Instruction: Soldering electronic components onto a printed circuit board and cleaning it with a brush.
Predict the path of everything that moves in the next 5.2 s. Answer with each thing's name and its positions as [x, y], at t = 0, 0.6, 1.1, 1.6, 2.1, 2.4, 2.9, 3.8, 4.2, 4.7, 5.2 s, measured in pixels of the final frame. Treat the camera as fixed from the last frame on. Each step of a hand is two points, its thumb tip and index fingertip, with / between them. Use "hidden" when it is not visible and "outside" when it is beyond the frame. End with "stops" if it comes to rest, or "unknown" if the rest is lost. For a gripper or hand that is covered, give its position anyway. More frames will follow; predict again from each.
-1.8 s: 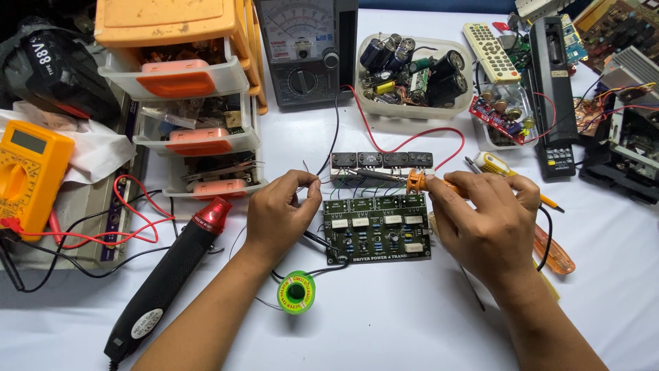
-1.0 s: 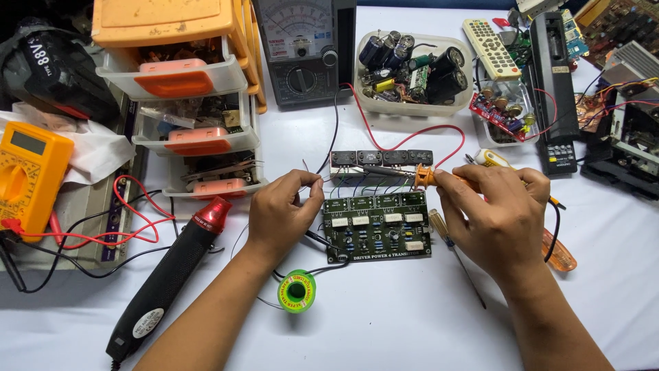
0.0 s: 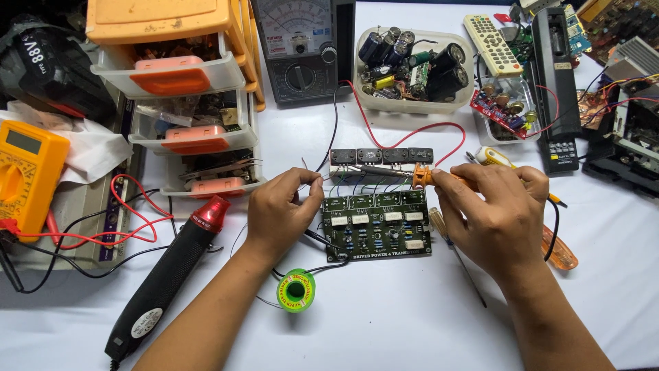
orange-handled soldering iron: [424, 176] [422, 176] [423, 176] [423, 175] [472, 158] [462, 165] [447, 172] [443, 173] [442, 173] [443, 173] [449, 172]
thin solder wire: [316, 178] [317, 178] [319, 178] [320, 178] [340, 157] [334, 161] [349, 165] [348, 167] [347, 167] [350, 166] [353, 165]
left hand: [316, 182]/[315, 185] [317, 182]/[316, 185] [317, 183]/[316, 186] [319, 182]/[318, 184] [342, 163]/[340, 164] [334, 163]/[334, 163] [345, 175]/[343, 175] [345, 175]/[343, 178] [345, 175]/[344, 174] [347, 173]/[347, 172] [350, 171]/[350, 171]
right hand: [444, 176]/[435, 177] [443, 174]/[436, 178] [444, 178]/[435, 176] [444, 177]/[434, 177] [490, 157]/[486, 155] [482, 169]/[478, 166] [466, 174]/[462, 170] [461, 172]/[459, 172] [462, 172]/[458, 172] [464, 173]/[457, 173] [470, 173]/[465, 173]

